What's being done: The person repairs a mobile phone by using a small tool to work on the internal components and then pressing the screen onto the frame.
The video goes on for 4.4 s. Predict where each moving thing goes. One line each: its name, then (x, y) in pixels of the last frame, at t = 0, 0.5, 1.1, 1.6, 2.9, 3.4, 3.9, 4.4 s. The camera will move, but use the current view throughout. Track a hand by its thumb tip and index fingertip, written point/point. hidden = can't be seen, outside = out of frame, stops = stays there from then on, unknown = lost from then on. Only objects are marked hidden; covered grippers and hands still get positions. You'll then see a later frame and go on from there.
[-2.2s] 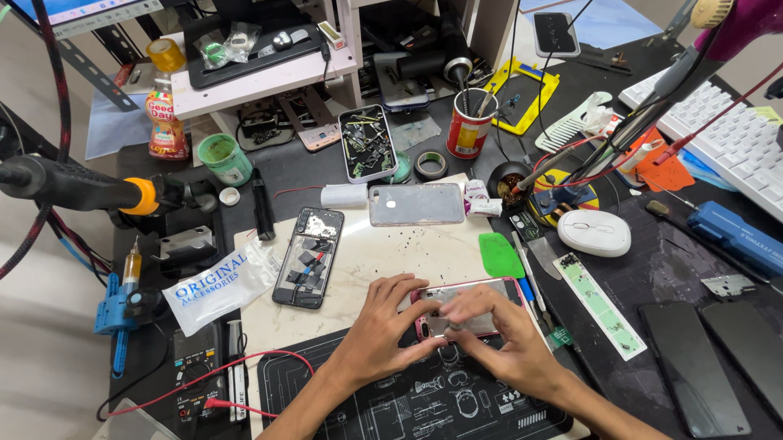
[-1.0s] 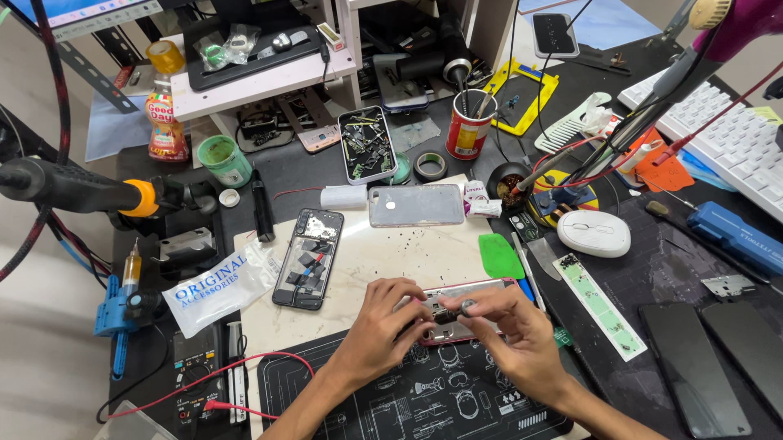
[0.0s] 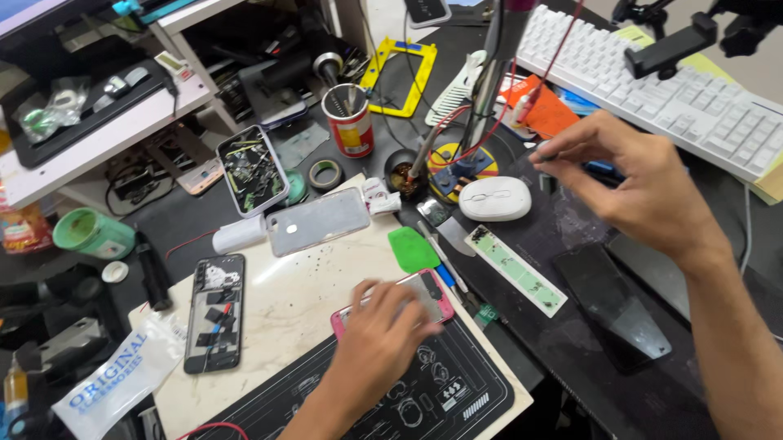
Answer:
black and silver precision screwdriver: (546, 176) (544, 178) (517, 193) (450, 285) (437, 296) (442, 295) (439, 298) (435, 300)
left hand: (437, 330)/(419, 320) (518, 272)/(520, 264) (382, 277)/(388, 259) (390, 306)/(388, 291) (439, 324)/(437, 295) (441, 323)/(434, 303) (440, 324)/(436, 299) (439, 324)/(436, 297)
right hand: (552, 171)/(550, 153) (549, 183)/(543, 159) (521, 196)/(526, 164) (466, 278)/(473, 256) (447, 303)/(444, 290) (440, 310)/(448, 291) (447, 306)/(444, 290) (444, 308)/(442, 292)

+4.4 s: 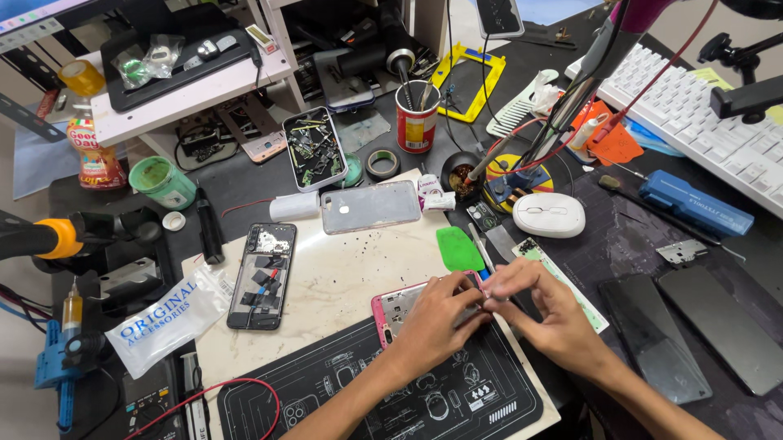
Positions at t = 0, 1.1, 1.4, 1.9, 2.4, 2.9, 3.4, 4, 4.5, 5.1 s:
black and silver precision screwdriver: (488, 297) (491, 297) (490, 297) (498, 288) (570, 244) (659, 211) (730, 205) (629, 225) (598, 234) (594, 233)
left hand: (485, 322)/(486, 296) (487, 325)/(486, 301) (488, 325)/(486, 297) (486, 317)/(485, 300) (492, 302)/(478, 305) (560, 282)/(562, 273) (510, 301)/(511, 283) (328, 240)/(326, 215) (310, 238)/(307, 213) (324, 244)/(321, 219)
right hand: (495, 307)/(497, 290) (501, 309)/(501, 294) (503, 306)/(500, 287) (501, 307)/(506, 272) (559, 267)/(597, 217) (635, 236)/(698, 182) (697, 226)/(732, 188) (628, 233)/(627, 215) (598, 244)/(600, 224) (589, 248)/(593, 223)

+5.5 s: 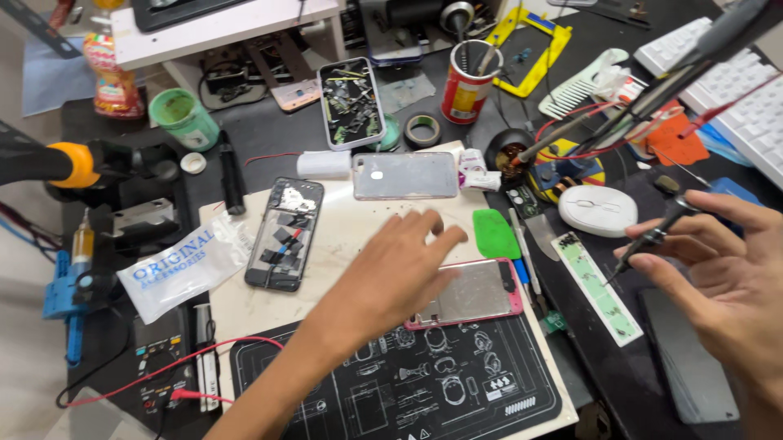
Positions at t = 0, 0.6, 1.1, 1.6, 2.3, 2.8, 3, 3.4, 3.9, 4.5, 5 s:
pink-red framed smartphone: (462, 293) (466, 291) (487, 273) (463, 216) (452, 236) (450, 243) (450, 244) (452, 246) stops
black and silver precision screwdriver: (650, 237) (651, 256) (636, 257) (648, 251) stops
left hand: (453, 277)/(458, 242) (463, 324)/(480, 279) (479, 316)/(494, 257) (431, 210)/(451, 183) (468, 237)/(455, 199) (478, 243)/(455, 198) (482, 245)/(456, 201) (482, 244)/(458, 205) (484, 245)/(455, 200) (482, 244)/(453, 199) (483, 246)/(459, 203)
right hand: (642, 258)/(694, 194) (631, 251)/(640, 246) (635, 242)/(654, 229) (480, 279)/(457, 264) (480, 304)/(476, 242) (479, 299)/(472, 250) (478, 300)/(472, 251) (478, 300)/(472, 252) (478, 296)/(471, 257) (477, 299)/(468, 258) (480, 304)/(469, 255)

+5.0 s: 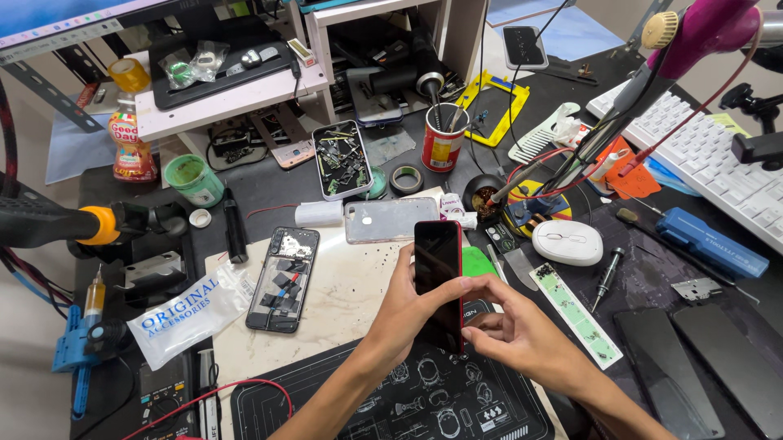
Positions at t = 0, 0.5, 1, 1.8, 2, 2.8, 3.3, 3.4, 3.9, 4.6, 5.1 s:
pink-red framed smartphone: (439, 286) (435, 287) (440, 291) (452, 305) (454, 309) (446, 294) (436, 303) (436, 305) (440, 322) (441, 336) (461, 286)
left hand: (463, 280)/(441, 243) (463, 280)/(437, 246) (455, 273)/(437, 247) (468, 289)/(455, 264) (474, 290)/(460, 264) (472, 320)/(446, 257) (441, 344)/(450, 269) (438, 346)/(450, 273) (440, 361)/(461, 292) (436, 382)/(462, 311) (452, 326)/(449, 226)
right hand: (465, 336)/(453, 290) (464, 332)/(453, 291) (467, 318)/(460, 302) (482, 297)/(478, 245) (489, 287)/(481, 251) (500, 275)/(483, 263) (488, 300)/(477, 305) (488, 299)/(473, 300) (491, 295)/(473, 289) (488, 307)/(475, 310) (497, 292)/(482, 285)

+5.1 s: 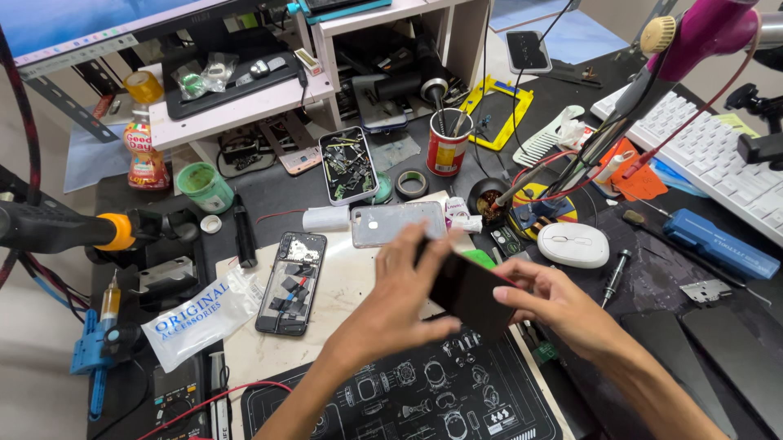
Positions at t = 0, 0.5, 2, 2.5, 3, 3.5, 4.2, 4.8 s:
pink-red framed smartphone: (464, 288) (436, 278) (456, 309) (461, 313) (462, 319) (458, 315) (443, 295) (451, 273)
left hand: (455, 328)/(451, 230) (460, 281)/(408, 225) (468, 298)/(439, 250) (485, 318)/(455, 254) (488, 334)/(454, 257) (475, 342)/(459, 253) (464, 293)/(435, 231) (459, 286)/(423, 214)
right hand: (500, 294)/(485, 288) (464, 333)/(460, 314) (484, 305)/(474, 306) (488, 296)/(481, 251) (505, 278)/(487, 264) (513, 282)/(493, 278) (496, 279)/(477, 263) (465, 333)/(453, 274)

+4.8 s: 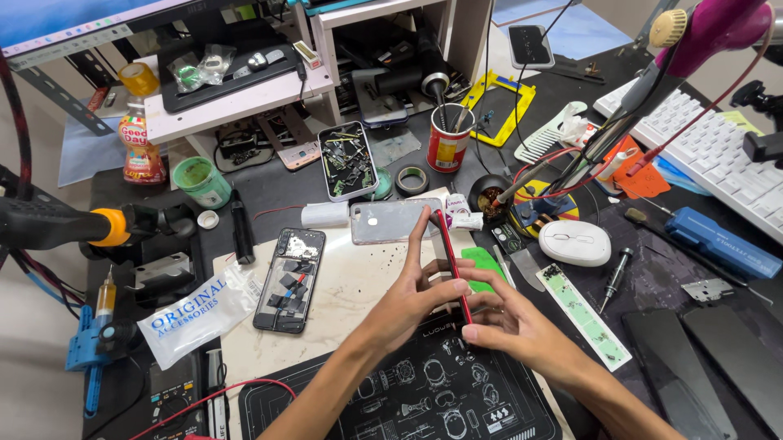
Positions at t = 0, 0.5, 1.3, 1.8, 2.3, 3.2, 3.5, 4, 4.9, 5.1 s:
pink-red framed smartphone: (453, 271) (452, 269) (452, 272) (444, 292) (454, 299) (453, 309) (454, 315) (455, 317) (455, 330) (454, 333)
left hand: (460, 285)/(425, 211) (454, 286)/(426, 214) (454, 289)/(429, 209) (459, 310)/(433, 225) (453, 340)/(446, 248) (439, 356)/(456, 263) (441, 362)/(460, 273) (439, 366)/(460, 276) (436, 379)/(461, 288) (437, 382)/(462, 289)
right hand: (467, 333)/(455, 272) (469, 328)/(454, 276) (473, 325)/(457, 274) (483, 303)/(465, 283) (507, 282)/(487, 268) (506, 301)/(485, 289) (505, 306)/(480, 293) (501, 298)/(486, 300) (496, 294)/(476, 289) (498, 292)/(478, 291)

